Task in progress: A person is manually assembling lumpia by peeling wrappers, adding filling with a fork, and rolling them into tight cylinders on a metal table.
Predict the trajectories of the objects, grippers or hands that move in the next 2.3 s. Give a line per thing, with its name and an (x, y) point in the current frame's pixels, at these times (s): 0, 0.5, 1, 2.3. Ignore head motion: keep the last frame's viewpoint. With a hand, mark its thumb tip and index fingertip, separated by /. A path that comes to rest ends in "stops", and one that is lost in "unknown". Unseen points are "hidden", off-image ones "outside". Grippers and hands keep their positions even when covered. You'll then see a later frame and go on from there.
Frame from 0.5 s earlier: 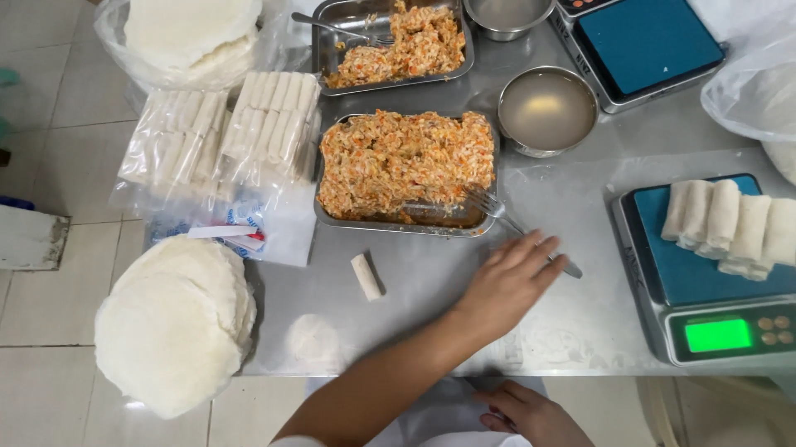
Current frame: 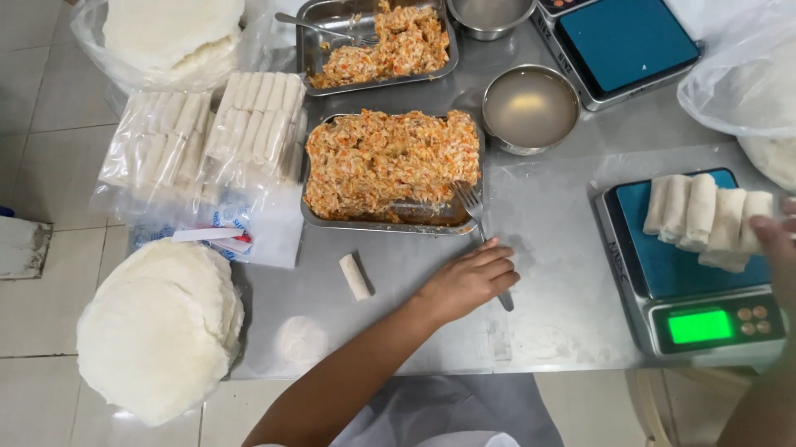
metal fork: (486, 242) (490, 258) stops
rolled lumpia: (354, 277) (354, 277) (390, 307) hidden
rolled lumpia: (756, 221) (719, 284) (528, 320) (537, 316)
left hand: (501, 275)/(513, 277) (497, 320)/(516, 317) (407, 335)/(385, 283) (541, 352)/(538, 292)
right hand: (744, 215)/(778, 203) (651, 307)/(666, 286) (485, 351)/(483, 325) (745, 397)/(748, 402)

